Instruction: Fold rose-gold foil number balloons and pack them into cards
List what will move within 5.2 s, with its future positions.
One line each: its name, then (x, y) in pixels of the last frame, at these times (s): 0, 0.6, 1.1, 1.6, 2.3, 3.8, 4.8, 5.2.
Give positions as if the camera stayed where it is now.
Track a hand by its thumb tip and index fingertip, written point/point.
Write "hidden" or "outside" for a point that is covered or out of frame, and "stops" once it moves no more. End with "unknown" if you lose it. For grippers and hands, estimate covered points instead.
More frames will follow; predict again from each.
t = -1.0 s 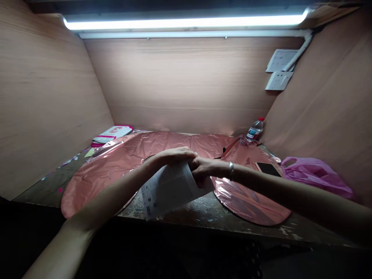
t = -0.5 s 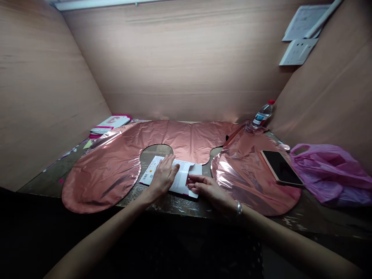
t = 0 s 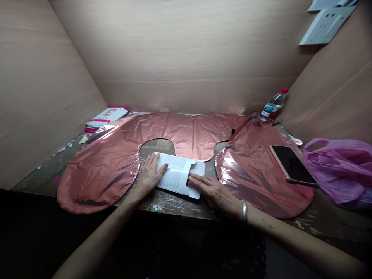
white printed card envelope: (174, 174) (177, 174) (177, 176) (177, 166) (175, 167) (176, 168) (180, 181) (180, 181)
left hand: (165, 164)/(158, 155) (171, 164)/(167, 153) (173, 163)/(172, 154) (178, 171)/(183, 160) (180, 198)/(186, 173) (173, 195)/(174, 198) (168, 214)/(173, 211) (164, 214)/(169, 215)
right hand: (201, 187)/(186, 177) (186, 190)/(181, 190) (187, 204)/(176, 199) (171, 209)/(168, 185) (190, 190)/(184, 176) (176, 174)/(178, 175) (195, 218)/(191, 208) (198, 223)/(193, 204)

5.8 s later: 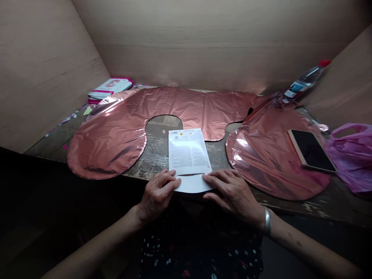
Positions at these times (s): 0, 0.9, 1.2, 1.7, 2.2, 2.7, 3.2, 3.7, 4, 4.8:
white printed card envelope: (189, 157) (185, 150) (188, 150) (188, 150) (191, 150) (192, 149) (189, 147) (189, 145) (187, 144) (186, 145)
left hand: (173, 185)/(181, 182) (197, 196)/(193, 171) (192, 169)/(192, 155) (195, 166)/(191, 156) (191, 161)/(195, 159) (190, 161)/(194, 158) (189, 162)/(192, 157) (199, 190)/(199, 174) (201, 192)/(201, 174) (199, 190)/(197, 175)
right hand: (205, 192)/(205, 180) (206, 163)/(203, 159) (208, 170)/(202, 162) (207, 174)/(199, 163) (202, 179)/(197, 161) (193, 181)/(195, 163) (192, 184)/(191, 162) (198, 178)/(191, 164) (192, 183)/(188, 164) (191, 180)/(187, 165)

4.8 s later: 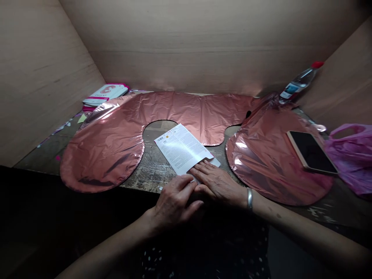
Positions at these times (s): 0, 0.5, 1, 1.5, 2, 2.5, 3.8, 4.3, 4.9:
white printed card envelope: (185, 152) (185, 153) (182, 153) (178, 155) (174, 159) stops
left hand: (201, 200)/(198, 184) (198, 194)/(190, 169) (192, 192)/(186, 167) (192, 190)/(187, 165) (181, 195)/(184, 178) (182, 195)/(183, 185) (184, 198)/(182, 187) stops
right hand: (192, 190)/(187, 173) (203, 175)/(196, 168) (196, 163)/(199, 162) (195, 164)/(192, 163) (190, 166)/(190, 165) (188, 169)/(189, 166) (189, 168)/(188, 169) (186, 173)/(187, 174) (192, 167)/(192, 165)

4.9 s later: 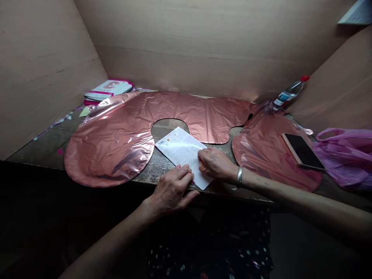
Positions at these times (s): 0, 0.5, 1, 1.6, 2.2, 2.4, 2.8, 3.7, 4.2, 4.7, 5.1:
right hand: (203, 162)/(202, 160) (198, 165)/(201, 160) (198, 168)/(202, 160) (199, 163)/(204, 158) (198, 163)/(202, 158) (208, 157)/(205, 156) (200, 167)/(201, 169) (201, 167)/(201, 169) (192, 168)/(195, 167) (217, 148)/(215, 147) (216, 148)/(217, 146)

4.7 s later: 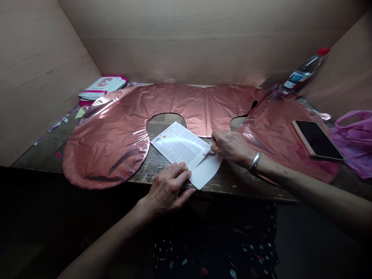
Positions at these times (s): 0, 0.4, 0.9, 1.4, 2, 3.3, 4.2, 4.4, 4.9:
white printed card envelope: (185, 153) (188, 152) (188, 151) (193, 152) (190, 154) (188, 159) (191, 155) stops
left hand: (194, 190)/(192, 178) (194, 188)/(193, 177) (194, 189)/(195, 170) (187, 175)/(184, 176) (185, 192)/(189, 170) (174, 193)/(179, 188) (172, 185)/(179, 184) (172, 184)/(178, 184) (173, 181)/(177, 184)
right hand: (215, 143)/(214, 142) (213, 144)/(215, 141) (225, 129)/(226, 134) (242, 180)/(226, 180) (221, 199)/(204, 166) (222, 187)/(212, 177) (221, 178)/(214, 176) (221, 177)/(215, 176) (219, 174)/(218, 177)

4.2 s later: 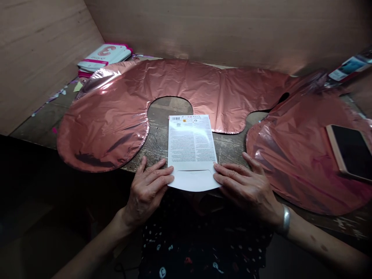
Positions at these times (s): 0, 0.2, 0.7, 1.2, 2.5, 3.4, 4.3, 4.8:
white printed card envelope: (192, 151) (192, 151) (192, 149) (192, 147) (188, 146) (189, 147) (186, 145) (185, 145)
left hand: (166, 181)/(174, 181) (166, 180)/(173, 181) (168, 177)/(171, 181) (170, 172)/(168, 179) stops
right hand: (222, 182)/(215, 179) (222, 181)/(216, 179) (220, 178)/(219, 180) (218, 171)/(220, 177) (201, 176)/(197, 176) (204, 178)/(196, 176) (198, 174)/(195, 169) (190, 173)/(194, 176)

